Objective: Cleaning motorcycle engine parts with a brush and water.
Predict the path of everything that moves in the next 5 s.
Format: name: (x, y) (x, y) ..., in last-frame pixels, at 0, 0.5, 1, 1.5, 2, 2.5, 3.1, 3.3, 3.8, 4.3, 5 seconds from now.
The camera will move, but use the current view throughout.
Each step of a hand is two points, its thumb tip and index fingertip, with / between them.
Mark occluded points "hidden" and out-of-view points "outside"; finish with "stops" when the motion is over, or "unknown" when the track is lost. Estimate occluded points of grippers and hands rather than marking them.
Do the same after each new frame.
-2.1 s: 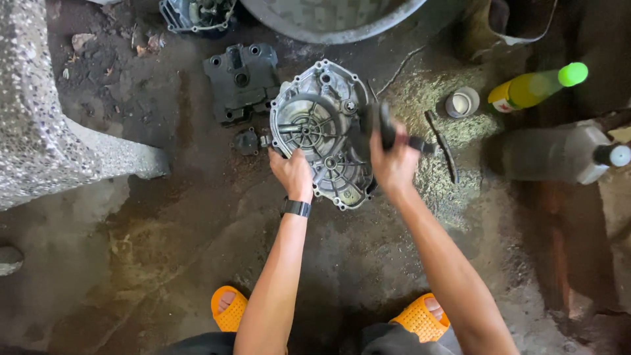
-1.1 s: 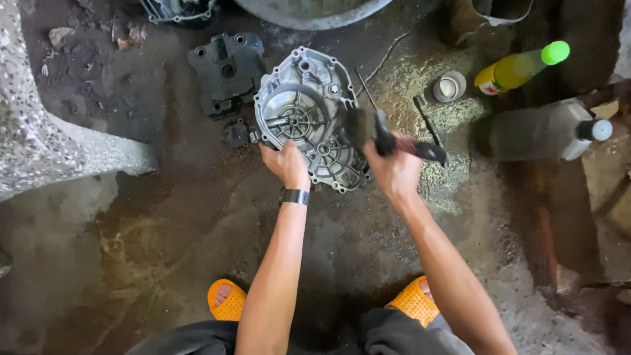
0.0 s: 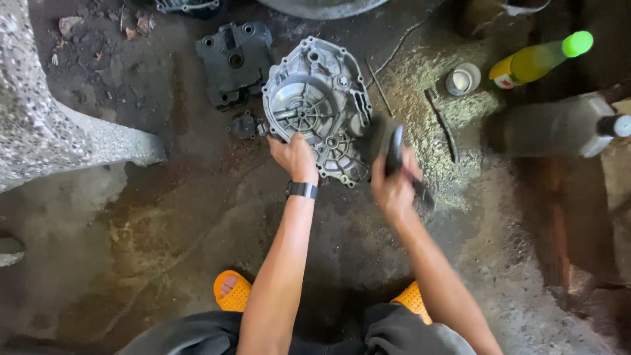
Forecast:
wide paintbrush with black and red handle: (394, 158) (401, 145) (394, 163) (459, 86) (411, 122) stops
toothbrush: (444, 125) (444, 125) (444, 125) (444, 125) (467, 125) (431, 158) (408, 161) (405, 182) (401, 197) (399, 182) (397, 204)
left hand: (296, 135)/(269, 129) (296, 135)/(268, 132) (296, 136)/(270, 128) (296, 138)/(278, 123) (300, 139)/(277, 123) (300, 139)/(276, 122) (301, 139)/(280, 121) (302, 140)/(281, 121) (303, 144)/(281, 130) stops
right hand: (382, 154)/(390, 154) (388, 147)/(406, 137) (384, 160)/(389, 162) (442, 92)/(455, 91) (458, 139)/(476, 132) (432, 173)/(433, 157) (421, 186)/(408, 166) (416, 193)/(404, 175) (397, 216)/(404, 195) (390, 206)/(397, 183) (396, 225)/(400, 203)

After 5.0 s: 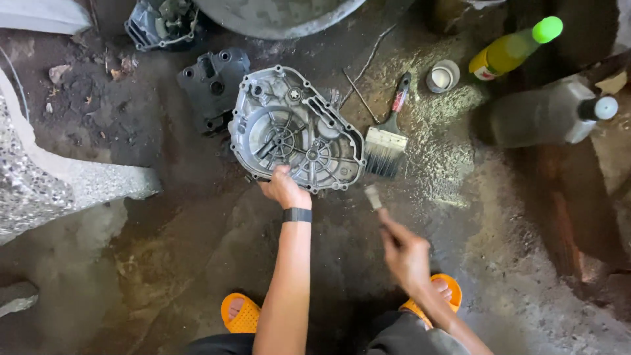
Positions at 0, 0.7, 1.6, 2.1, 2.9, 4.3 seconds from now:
large metal engine clutch cover: (294, 130) (294, 133) (282, 96) (282, 89) (275, 76) (285, 95)
toothbrush: (382, 212) (355, 199) (388, 184) outside (326, 127) (327, 146)
left hand: (285, 169)/(264, 160) (286, 168)/(261, 159) (253, 136)/(211, 117) (255, 125)/(214, 110) (252, 123)/(210, 110) (255, 132)/(217, 115)
right hand: (385, 232)/(385, 210) (370, 217)/(358, 193) (397, 210)/(399, 194) outside (358, 163)/(343, 138) (354, 169)/(338, 149)

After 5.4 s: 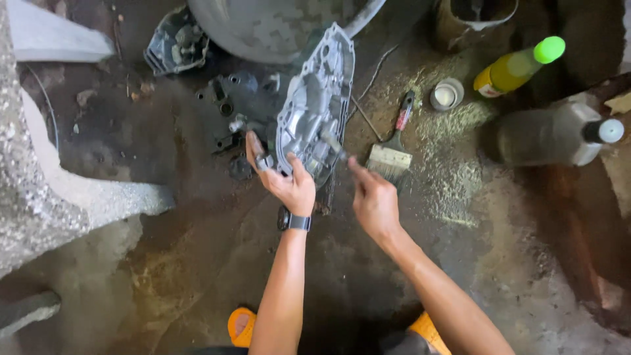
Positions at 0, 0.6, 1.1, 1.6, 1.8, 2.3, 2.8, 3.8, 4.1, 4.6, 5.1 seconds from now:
large metal engine clutch cover: (314, 108) (313, 109) (306, 112) (321, 122) (324, 122) (334, 114) (340, 118) (300, 123) (304, 134) (314, 140) (317, 139)
toothbrush: (345, 158) (337, 160) (336, 177) (354, 147) (353, 149) (348, 178) (337, 184) (358, 180) (364, 190) (334, 215) (347, 211)
left hand: (287, 149)/(252, 134) (290, 155)/(256, 137) (284, 154)/(246, 140) (300, 165)/(268, 147) (299, 164)/(266, 148) (298, 159)/(266, 141) (301, 163)/(273, 144) (288, 168)/(252, 153) (292, 174)/(263, 156) (296, 172)/(279, 156) (297, 171)/(282, 158)
right hand: (360, 180)/(352, 158) (340, 164)/(340, 147) (347, 193)/(343, 176) (369, 167)/(361, 145) (367, 172)/(354, 146) (364, 200)/(358, 183) (348, 197)/(341, 188) (382, 204)/(372, 186) (386, 211)/(371, 188) (346, 230)/(338, 217) (361, 232)/(351, 214)

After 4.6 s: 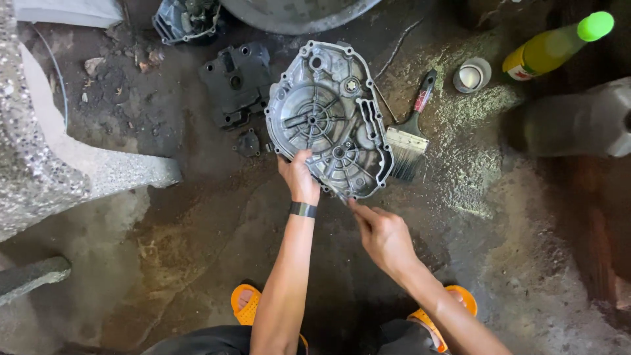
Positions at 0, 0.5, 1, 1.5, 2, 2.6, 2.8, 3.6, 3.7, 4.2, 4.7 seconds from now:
large metal engine clutch cover: (328, 120) (332, 119) (333, 121) (335, 122) (338, 123) (341, 127) (343, 129) outside outside outside outside
toothbrush: (346, 200) (359, 197) (347, 184) (335, 132) (330, 147) (461, 187) (469, 199) (449, 218) (449, 218) hidden hidden
left hand: (307, 152)/(291, 135) (308, 152)/(294, 137) (310, 152)/(294, 137) (312, 152)/(300, 140) (315, 153)/(299, 138) (316, 152)/(299, 137) (318, 149)/(302, 130) outside outside outside outside
right hand: (357, 216)/(350, 202) (372, 220)/(363, 200) (358, 201)/(347, 186) (348, 149)/(336, 128) (343, 157)/(333, 147) (459, 197)/(465, 179) (488, 222)/(495, 208) (302, 41)/outside (298, 16)/outside outside outside

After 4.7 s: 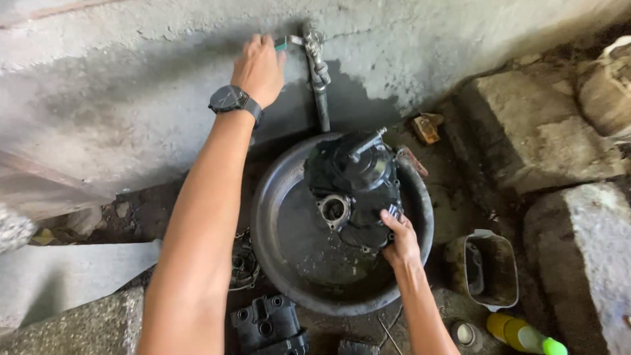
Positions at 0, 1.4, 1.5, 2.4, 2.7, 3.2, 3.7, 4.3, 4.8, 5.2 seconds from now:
large metal engine clutch cover: (357, 189) (354, 166) (355, 165) (354, 157) (350, 163) (347, 159) (358, 168) (361, 163) (361, 160) (363, 166)
green tap lever: (281, 44) (318, 68) stops
left hand: (286, 57)/(271, 45) (370, 112)/(353, 97) (366, 118)/(352, 97) (355, 149)/(357, 140) (352, 133)/(353, 125) (286, 164)/(304, 172) (324, 148)/(325, 142) (349, 147)/(345, 142) (351, 131)/(352, 130) (337, 125)/(339, 127)
right hand: (383, 215)/(379, 205) (367, 197)/(365, 186) (364, 193)/(367, 182) (354, 178)/(356, 169) (356, 171)/(358, 163) (369, 193)/(370, 180) (393, 208)/(381, 195) (383, 194)/(372, 199) (390, 191)/(372, 189) (401, 189)/(394, 193)

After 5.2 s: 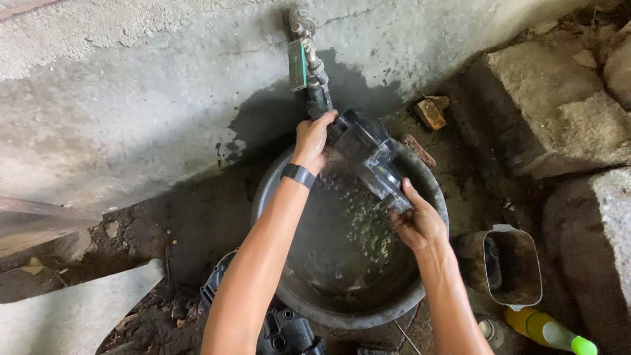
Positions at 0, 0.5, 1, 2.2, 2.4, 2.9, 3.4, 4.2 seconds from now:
large metal engine clutch cover: (365, 158) (357, 154) (325, 129) (315, 135) (309, 135) (292, 133) (303, 156) (351, 157)
left hand: (333, 113)/(335, 116) (307, 148)/(312, 151) (300, 111)/(298, 116) (283, 117)/(288, 122) (266, 127)/(274, 129) (235, 152)/(248, 141) (260, 175)/(266, 171) (291, 166)/(310, 156)
right hand: (409, 181)/(401, 186) (429, 152)/(426, 158) (383, 132)/(386, 120) (357, 151)/(333, 118) (379, 141)/(367, 106) (367, 144)/(365, 130) (375, 129)/(358, 136) (406, 165)/(400, 161)

